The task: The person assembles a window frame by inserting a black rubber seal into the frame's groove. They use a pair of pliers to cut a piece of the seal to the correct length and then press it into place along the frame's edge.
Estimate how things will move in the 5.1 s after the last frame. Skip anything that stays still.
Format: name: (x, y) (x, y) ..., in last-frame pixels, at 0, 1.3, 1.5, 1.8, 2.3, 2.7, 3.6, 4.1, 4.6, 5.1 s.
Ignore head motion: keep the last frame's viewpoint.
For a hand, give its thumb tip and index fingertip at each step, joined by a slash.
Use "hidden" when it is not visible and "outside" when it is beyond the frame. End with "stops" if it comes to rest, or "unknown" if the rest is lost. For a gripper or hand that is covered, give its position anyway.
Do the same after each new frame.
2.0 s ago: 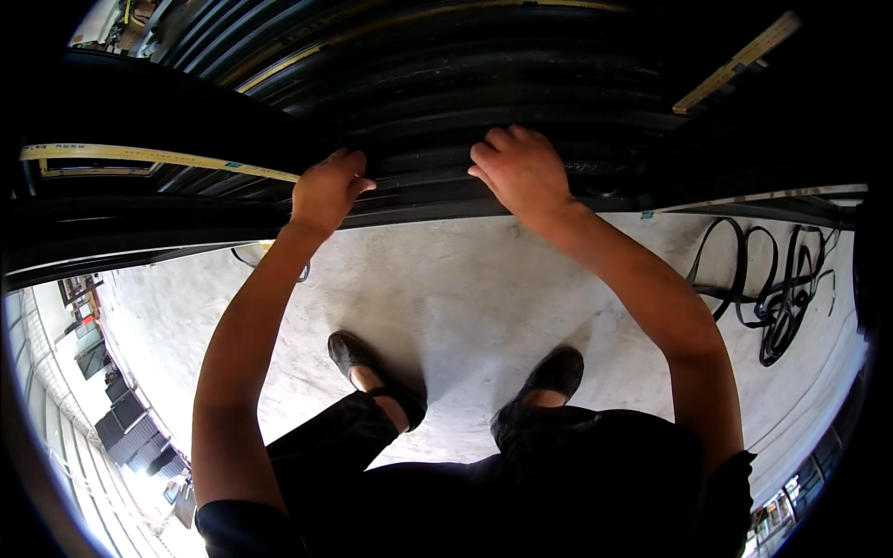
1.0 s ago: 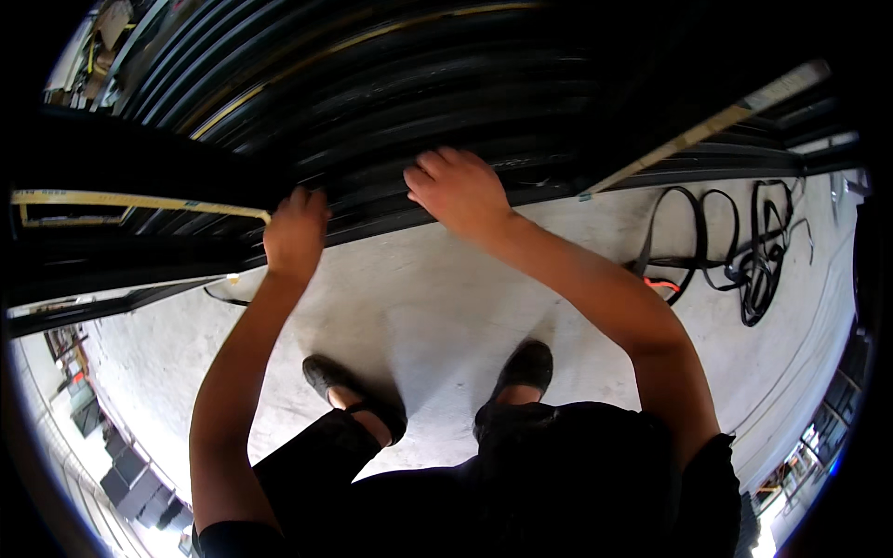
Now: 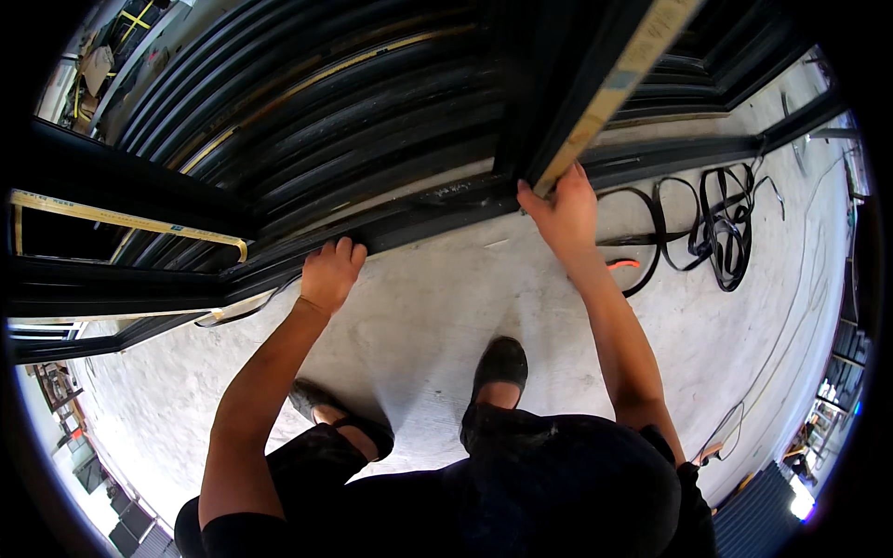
short black rubber seal strip: (279, 290) (270, 314) (273, 312) (279, 309) (288, 304) (313, 298) (328, 294) (341, 287) (307, 298) (275, 309)
left hand: (349, 262)/(352, 256) (389, 218)/(380, 214) (403, 215)/(387, 210) (407, 215)/(397, 209) (429, 209)/(418, 203) (446, 204)/(436, 201) (470, 193)/(467, 192) (485, 189)/(476, 185) (470, 183)/(467, 166) (464, 192)/(452, 189)
right hand: (524, 187)/(546, 167) (477, 223)/(473, 215) (469, 215)/(471, 214) (465, 220)/(464, 212) (477, 223)/(471, 206) (468, 253)/(463, 241) (491, 221)/(491, 195) (483, 235)/(488, 217) (472, 257)/(475, 228) (465, 284)/(459, 260)

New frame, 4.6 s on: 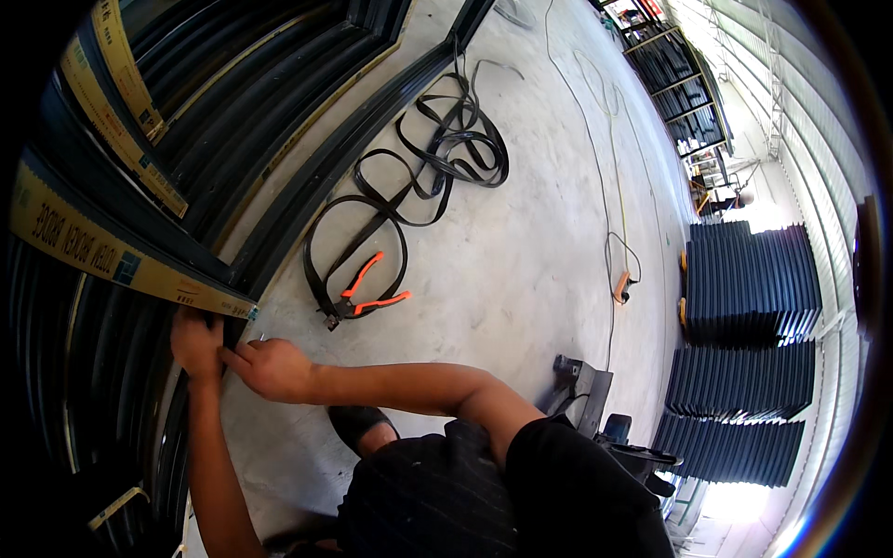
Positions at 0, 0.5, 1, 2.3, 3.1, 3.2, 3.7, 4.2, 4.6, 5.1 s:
short black rubber seal strip: (195, 495) (190, 518) (193, 522) (217, 459) hidden hidden hidden (148, 543) (170, 540) hidden
left hand: (210, 311)/(199, 300) (208, 326)/(200, 331) (203, 342)/(196, 349) (92, 373)/(123, 358) unknown
right hand: (246, 374)/(228, 354) (259, 400)/(238, 388) (248, 417)/(232, 412) (186, 423)/(176, 427) unknown

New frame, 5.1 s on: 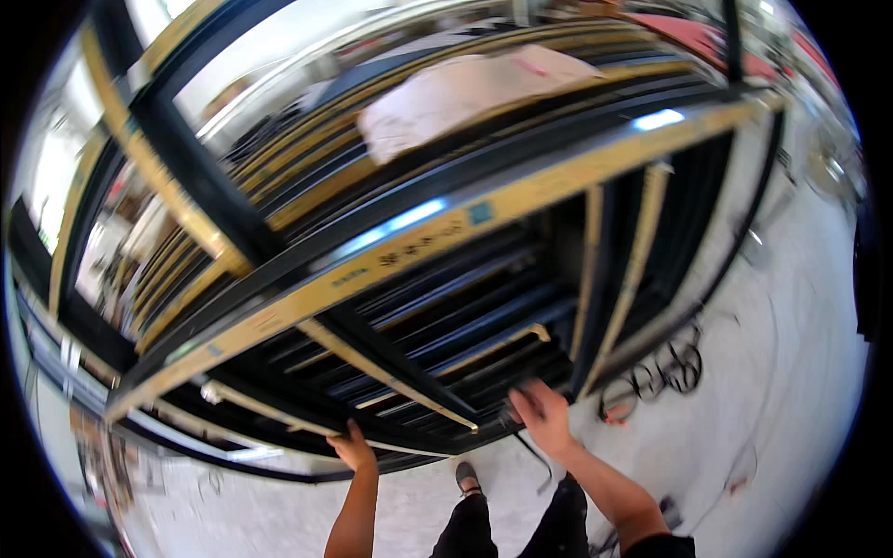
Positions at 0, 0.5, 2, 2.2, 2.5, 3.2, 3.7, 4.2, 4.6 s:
short black rubber seal strip: (527, 446) (459, 368) hidden (563, 187) (459, 336) (458, 524) (548, 402) (512, 327) (409, 264)
left hand: (349, 421)/(335, 428) (467, 406)/(457, 386) (244, 313)/(238, 315) (316, 389)/(302, 382) (417, 516)/(401, 501) (432, 520)/(407, 491) (566, 416)/(553, 365) (433, 395)/(422, 403) (278, 353)/(272, 347)
right hand: (513, 397)/(519, 401) (470, 337)/(476, 351) (584, 150)/(558, 153) (567, 171)/(552, 178) (572, 299)/(578, 299) (540, 555)/(558, 533) (571, 420)/(547, 413) (581, 267)/(572, 272) (561, 172)/(549, 186)

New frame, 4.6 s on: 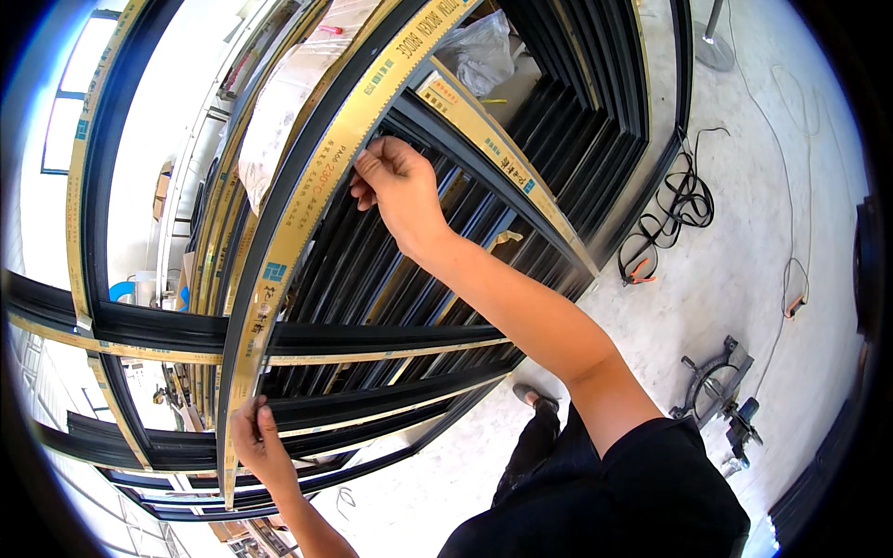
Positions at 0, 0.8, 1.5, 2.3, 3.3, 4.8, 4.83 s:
short black rubber seal strip: (283, 314) (289, 287) (291, 290) (297, 284) (294, 305) (288, 301) (289, 309)
left hand: (261, 406)/(260, 403) (224, 383)/(221, 375) (226, 383)/(221, 380) (240, 382)/(234, 386) (268, 377)/(264, 387) (259, 409)/(254, 408) (259, 410)/(254, 409)
right hand: (353, 152)/(354, 169) (357, 137)/(353, 143) (367, 123)/(352, 142) (353, 133)/(357, 147) (337, 165)/(326, 172) (297, 223)/(290, 225) (296, 225)/(289, 229)

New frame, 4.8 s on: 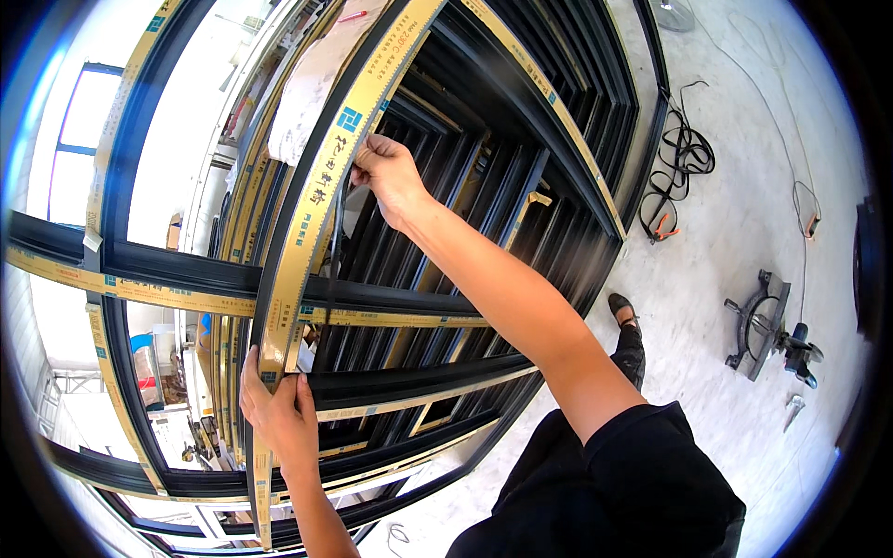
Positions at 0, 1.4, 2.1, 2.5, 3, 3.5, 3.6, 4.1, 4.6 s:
short black rubber seal strip: (336, 244) (298, 357) (296, 346) (297, 332) (294, 354) (294, 363) (293, 365) (294, 341) (297, 329)
left hand: (298, 380)/(292, 383) (226, 379)/(246, 389) stops
right hand: (346, 146)/(337, 155) (290, 372)/(295, 367) (282, 370)/(291, 362) (284, 369)/(289, 369) (281, 369)/(287, 358) (280, 378)/(287, 365) (279, 381)/(286, 367) (275, 354)/(275, 344) (281, 329)/(278, 329)

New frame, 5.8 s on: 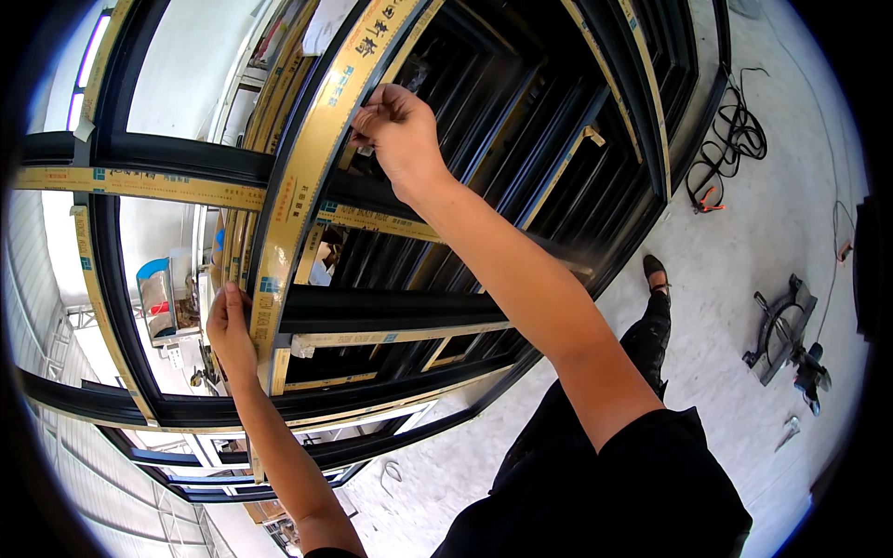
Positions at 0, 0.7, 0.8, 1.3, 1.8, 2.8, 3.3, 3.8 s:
short black rubber seal strip: (354, 128) (383, 77) (383, 76) (348, 146) (323, 209) (317, 237) (317, 235) (312, 260)
right hand: (346, 107)/(359, 117) (394, 41)/(386, 52) (400, 29)/(392, 40) outside (309, 229)/(321, 219) (328, 251)/(345, 247) (317, 208)/(322, 222) (306, 251)/(315, 262)

